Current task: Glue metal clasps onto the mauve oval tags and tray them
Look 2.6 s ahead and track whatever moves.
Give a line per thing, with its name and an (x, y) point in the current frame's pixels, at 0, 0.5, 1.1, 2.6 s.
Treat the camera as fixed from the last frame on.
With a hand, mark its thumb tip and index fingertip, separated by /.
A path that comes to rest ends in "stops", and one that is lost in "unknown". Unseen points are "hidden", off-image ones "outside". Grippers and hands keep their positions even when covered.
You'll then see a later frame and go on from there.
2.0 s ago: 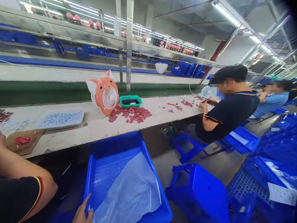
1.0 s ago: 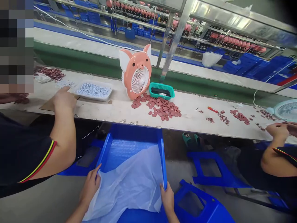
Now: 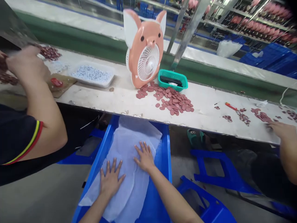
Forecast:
translucent white liner sheet: (126, 167) (131, 166) (133, 161) (131, 159)
left hand: (123, 172)/(122, 161) (137, 143)/(137, 135) (132, 137)/(131, 129) (133, 124)/(131, 118)
right hand: (138, 151)/(141, 142) (141, 136)/(142, 129) (139, 138)/(141, 132) (137, 126)/(139, 121)

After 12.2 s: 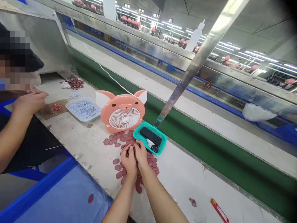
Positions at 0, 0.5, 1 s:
handful of mauve oval tags: (134, 152) (134, 155) (133, 162)
right hand: (134, 142)/(135, 140) (135, 150)/(137, 149) (134, 182)/(139, 166)

